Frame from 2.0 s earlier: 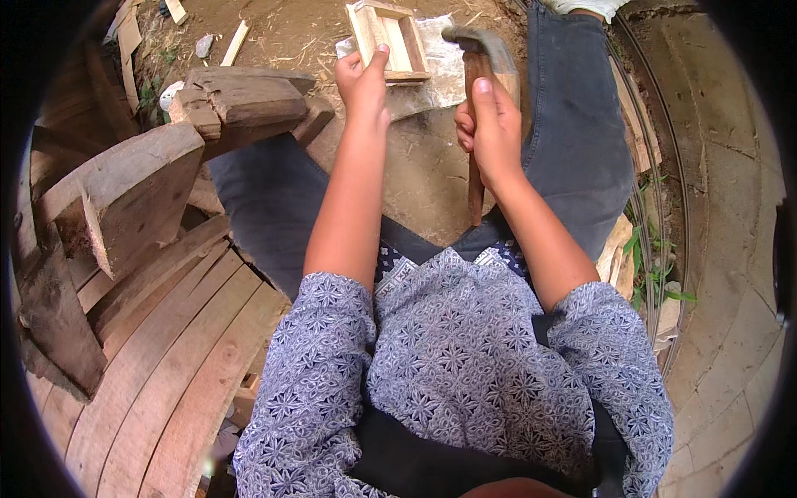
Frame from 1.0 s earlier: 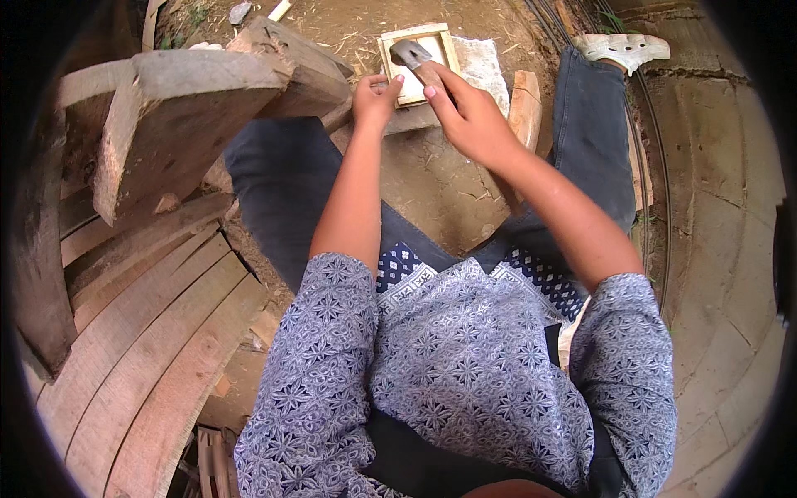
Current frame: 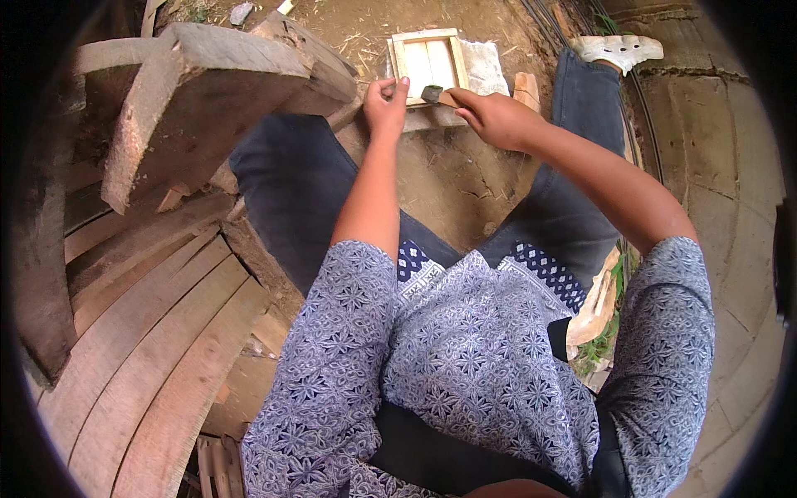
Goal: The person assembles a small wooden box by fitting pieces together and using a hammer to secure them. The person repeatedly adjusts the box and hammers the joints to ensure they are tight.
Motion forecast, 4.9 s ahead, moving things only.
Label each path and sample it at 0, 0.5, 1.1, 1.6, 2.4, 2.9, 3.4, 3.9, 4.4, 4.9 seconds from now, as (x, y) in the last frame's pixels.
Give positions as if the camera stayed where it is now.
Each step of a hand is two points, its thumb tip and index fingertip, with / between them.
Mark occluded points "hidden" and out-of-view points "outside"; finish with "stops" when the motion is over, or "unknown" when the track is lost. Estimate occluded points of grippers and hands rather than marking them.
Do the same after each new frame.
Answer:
small wooden box: (427, 67) (423, 68) (432, 68) (425, 70) (426, 68) (470, 94) (460, 104) (459, 98) (465, 106) (449, 135)
claw hammer with wooden handle: (463, 107) (462, 91) (479, 104) (472, 96) (482, 147) (536, 119) (533, 111) (548, 119) (550, 122) (513, 123)
left hand: (401, 82)/(389, 83) (405, 81)/(391, 84) (407, 81)/(395, 84) (406, 81)/(394, 87) (438, 107)/(434, 86) (463, 94)/(453, 98) (438, 95)/(434, 86) (368, 92)/(398, 75) (415, 111)/(423, 111) (429, 124)/(457, 141)
right hand: (451, 107)/(444, 91) (457, 96)/(449, 74) (465, 103)/(460, 81) (459, 106)/(457, 86) (476, 123)/(473, 119) (522, 95)/(524, 86) (521, 90)/(518, 79) (534, 109)/(528, 76) (541, 103)/(522, 77) (487, 102)/(490, 83)

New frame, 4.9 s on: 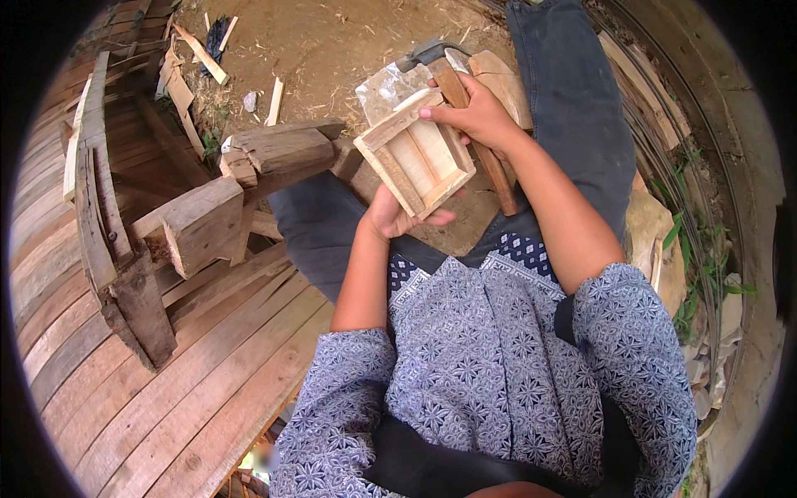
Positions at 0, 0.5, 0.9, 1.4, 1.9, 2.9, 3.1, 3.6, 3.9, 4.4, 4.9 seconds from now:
small wooden box: (415, 153) (390, 122) (397, 109) (393, 123) (393, 124) (382, 116) (392, 117) (398, 119) (395, 120) (385, 123) (391, 128)
claw hammer with wooden handle: (467, 115) (475, 115) (460, 131) (453, 133) (449, 134) (472, 106) (462, 110) (457, 97) (449, 54) (472, 94) (499, 113)
left hand: (393, 151)/(437, 151) (393, 130)/(372, 118) (411, 131)/(379, 112) (401, 127)/(378, 109) (403, 126)/(381, 108) (399, 144)/(377, 128) (401, 147)/(380, 133) (406, 147)/(387, 133) (404, 146)/(387, 134) (394, 140)/(383, 128) (386, 146)/(382, 130)
right hand: (421, 112)/(433, 86) (447, 97)/(452, 93) (437, 121)/(442, 106) (432, 114)/(435, 105) (429, 111)/(431, 99) (449, 84)/(451, 81) (439, 94)/(442, 73) (439, 102)/(441, 81) (423, 85)/(428, 61) (440, 68)/(447, 70) (474, 82)/(475, 87)

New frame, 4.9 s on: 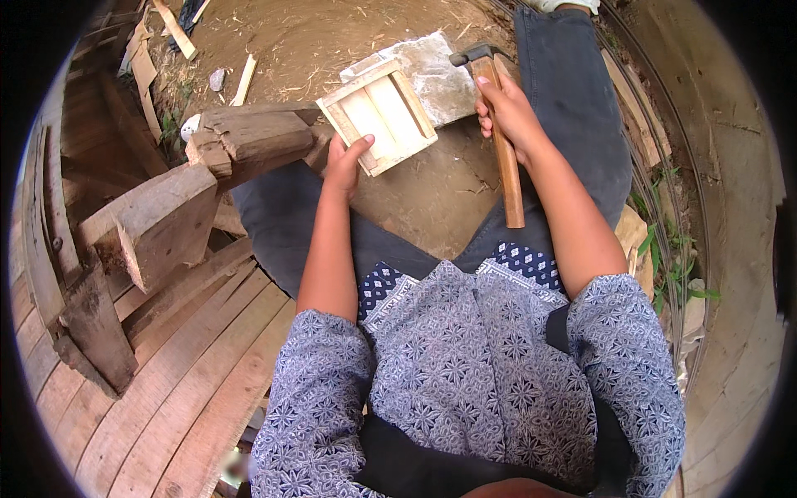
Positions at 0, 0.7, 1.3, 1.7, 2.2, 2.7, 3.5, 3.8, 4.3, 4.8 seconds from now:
small wooden box: (377, 117) (374, 99) (385, 99) (374, 89) (396, 98) (388, 99) (388, 99) (388, 99) (387, 105) (390, 111)
claw hammer with wooden handle: (497, 115) (490, 114) (470, 76) (485, 113) (492, 124) (499, 108) (491, 96) (486, 106) (473, 126) (470, 128)
left hand: (369, 135)/(364, 118) (382, 129)/(366, 112) (390, 129)/(370, 111) (388, 121)/(365, 107) (380, 113)/(359, 112) (362, 309)/(359, 303) (431, 455)/(430, 444) (364, 339)/(349, 323) (384, 130)/(343, 130) (381, 140)/(361, 136)
right hand: (477, 80)/(475, 84) (463, 85)/(465, 80) (442, 89)/(447, 52) (462, 90)/(466, 91) (461, 97)/(467, 101) (463, 82)/(464, 86) (465, 68)/(465, 73) (458, 78)/(461, 83) (445, 102)/(453, 102) (446, 108)/(448, 108)

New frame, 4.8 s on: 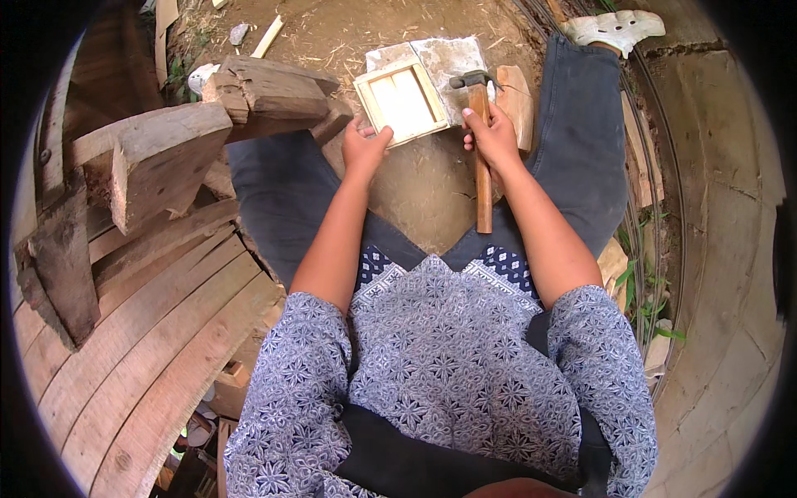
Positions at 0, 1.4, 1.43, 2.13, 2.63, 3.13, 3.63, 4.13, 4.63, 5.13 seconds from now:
claw hammer with wooden handle: (481, 134) (471, 103) (476, 100) (462, 127) (467, 108) (477, 96) (472, 96) (450, 112) (456, 117) (467, 117)
left hand: (388, 128)/(368, 121) (444, 85)/(419, 48) (443, 85)/(419, 48) (428, 71)/(414, 49) (417, 72)/(404, 51) (419, 71)/(407, 51) (413, 71)/(399, 50) (400, 71)/(389, 57) (405, 76)/(389, 66) (407, 76)/(393, 63)
right hand: (462, 111)/(463, 111) (473, 89)/(473, 69) (476, 86)/(476, 64) (462, 101)/(461, 86) (470, 87)/(465, 71) (485, 72)/(475, 55) (474, 74)/(468, 57) (452, 84)/(450, 70) (446, 93)/(451, 82) (456, 95)/(468, 76)

